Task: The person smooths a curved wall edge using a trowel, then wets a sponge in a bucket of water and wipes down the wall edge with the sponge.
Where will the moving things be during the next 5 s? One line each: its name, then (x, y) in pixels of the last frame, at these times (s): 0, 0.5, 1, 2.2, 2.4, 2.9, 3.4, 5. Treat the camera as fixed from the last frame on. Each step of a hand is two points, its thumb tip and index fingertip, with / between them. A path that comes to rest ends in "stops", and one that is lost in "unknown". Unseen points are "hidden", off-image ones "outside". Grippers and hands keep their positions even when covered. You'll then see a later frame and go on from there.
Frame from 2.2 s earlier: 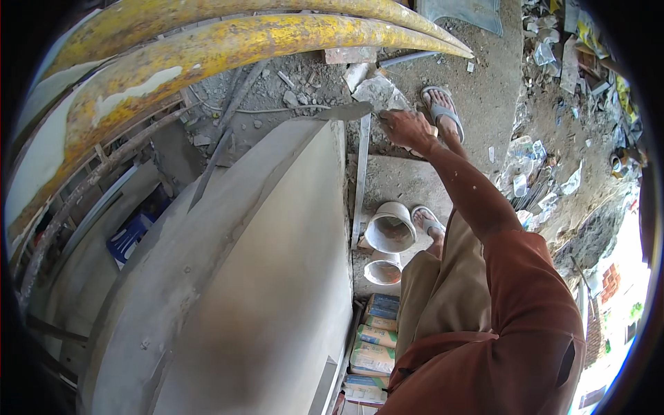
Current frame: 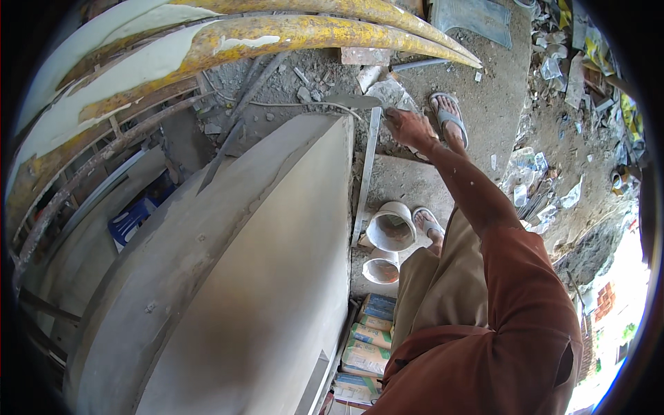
pointed metal trowel: (361, 102) (369, 110) (353, 124) (342, 140) (340, 142) (302, 176) (369, 90) (360, 122)
right hand: (385, 122)/(385, 114) (394, 125)/(394, 115) (384, 137)/(382, 125) (381, 161)/(378, 147) (381, 163)/(377, 148) (348, 199)/(345, 181) (398, 121)/(399, 107) (389, 136)/(389, 126)

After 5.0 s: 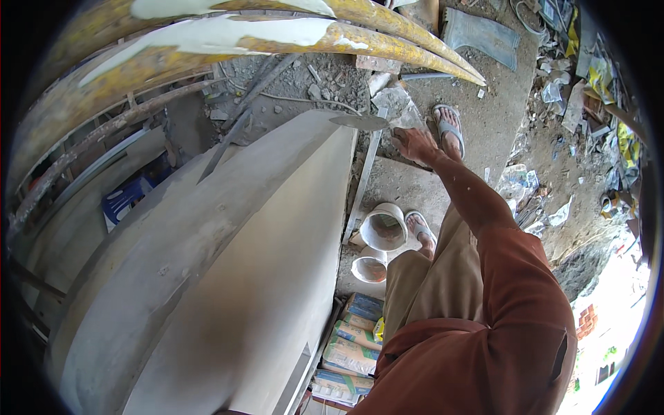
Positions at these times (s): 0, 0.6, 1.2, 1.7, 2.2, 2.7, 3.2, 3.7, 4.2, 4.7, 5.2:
pointed metal trowel: (367, 123) (354, 133) (342, 145) (320, 165) (307, 174) (260, 188) (350, 164) (296, 214) (211, 268) (310, 207) (198, 317)
right hand: (393, 139)/(394, 130) (383, 150)/(386, 143) (376, 166)/(378, 156) (359, 189)/(367, 175) (352, 205)/(358, 189) (315, 223)/(325, 203) (393, 197)/(398, 183) (351, 253)/(355, 230) (280, 313)/(282, 276) (371, 254)/(375, 231) (277, 369)/(268, 331)

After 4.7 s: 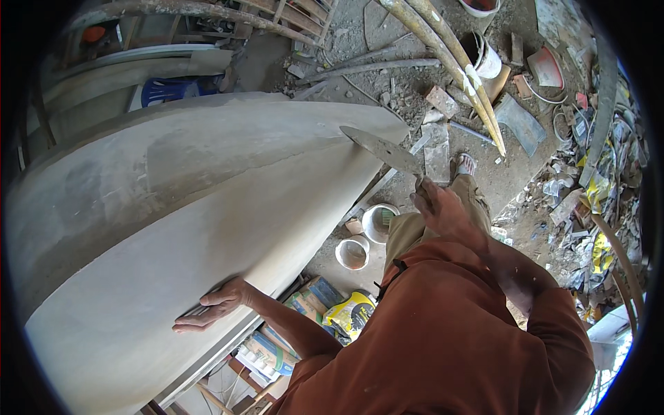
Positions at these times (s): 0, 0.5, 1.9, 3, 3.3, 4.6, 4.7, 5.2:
pointed metal trowel: (392, 155) (320, 165) (398, 151) (317, 155) (304, 161) (173, 185) (232, 166) (267, 137)
left hand: (202, 301)/(174, 318) (204, 299)/(176, 315) (203, 305)/(174, 319) (209, 296)/(183, 312) (211, 292)/(185, 308) (210, 290)/(184, 307) (212, 291)/(186, 308) (202, 296)/(176, 308)
right hand: (415, 197)/(421, 187) (361, 222)/(368, 194) (425, 189)/(430, 175) (362, 226)/(366, 197) (353, 242)/(362, 216) (272, 275)/(286, 234) (307, 253)/(319, 215) (333, 210)/(341, 183)

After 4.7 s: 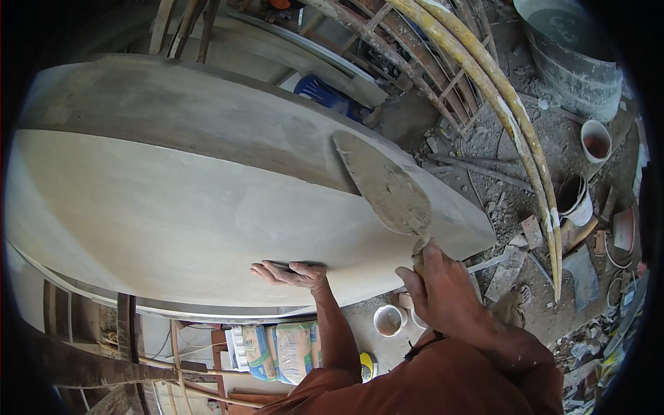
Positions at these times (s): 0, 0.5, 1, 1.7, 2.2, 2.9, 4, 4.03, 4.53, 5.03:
pointed metal trowel: (390, 191) (416, 188) (459, 239) (372, 196) (391, 180) (389, 132) (422, 198) (422, 198) (417, 192) (401, 169)
right hand: (401, 272)/(421, 255) (428, 258)/(441, 245) (462, 286)/(474, 273) (386, 282)/(407, 268) (396, 264)/(415, 251) (401, 224)/(418, 213) (447, 196)/(439, 187) (445, 196)/(437, 186) (433, 183)/(421, 177) (415, 166)/(402, 160)

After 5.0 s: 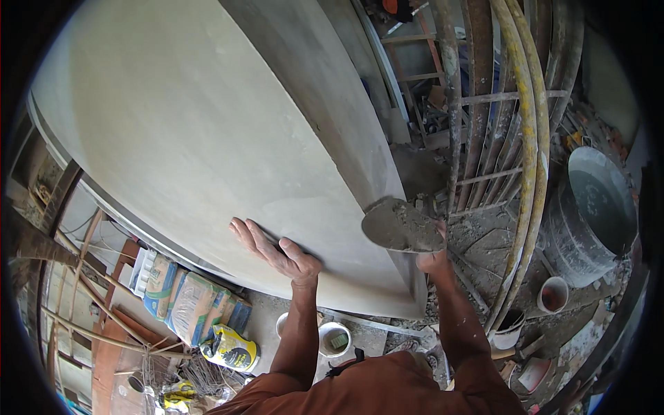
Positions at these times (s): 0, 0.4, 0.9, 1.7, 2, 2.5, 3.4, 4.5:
pointed metal trowel: (403, 227) (400, 174) (397, 159) (382, 150) (390, 132) (375, 92) (309, 3) outside
right hand: (415, 233)/(408, 221) (410, 202)/(399, 198) (406, 185)/(402, 197) (403, 167)/(395, 180) (408, 152)/(394, 168) (400, 126)/(389, 153) (355, 58)/(357, 93) (332, 9)/(332, 58)

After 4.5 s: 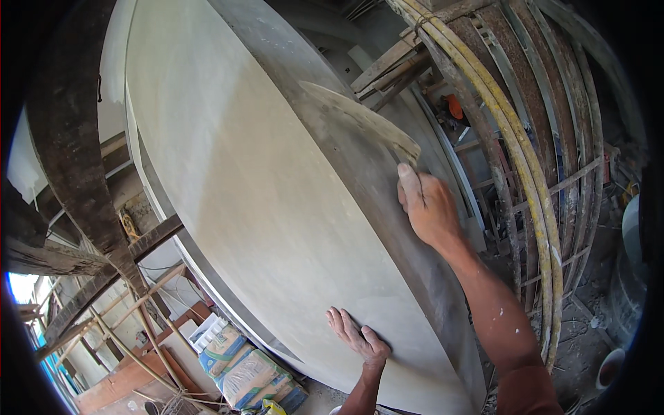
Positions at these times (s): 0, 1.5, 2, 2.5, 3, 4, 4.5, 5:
pointed metal trowel: (371, 122) (356, 117) (348, 110) (335, 68) (316, 44) (306, 29) (292, 33) (288, 24)
right hand: (406, 166)/(408, 199) (394, 154)/(401, 185) (385, 137)/(392, 173) (371, 103)/(377, 144) (350, 74)/(360, 110) (335, 54)/(347, 85) (325, 57)/(342, 86) (317, 48)/(334, 76)

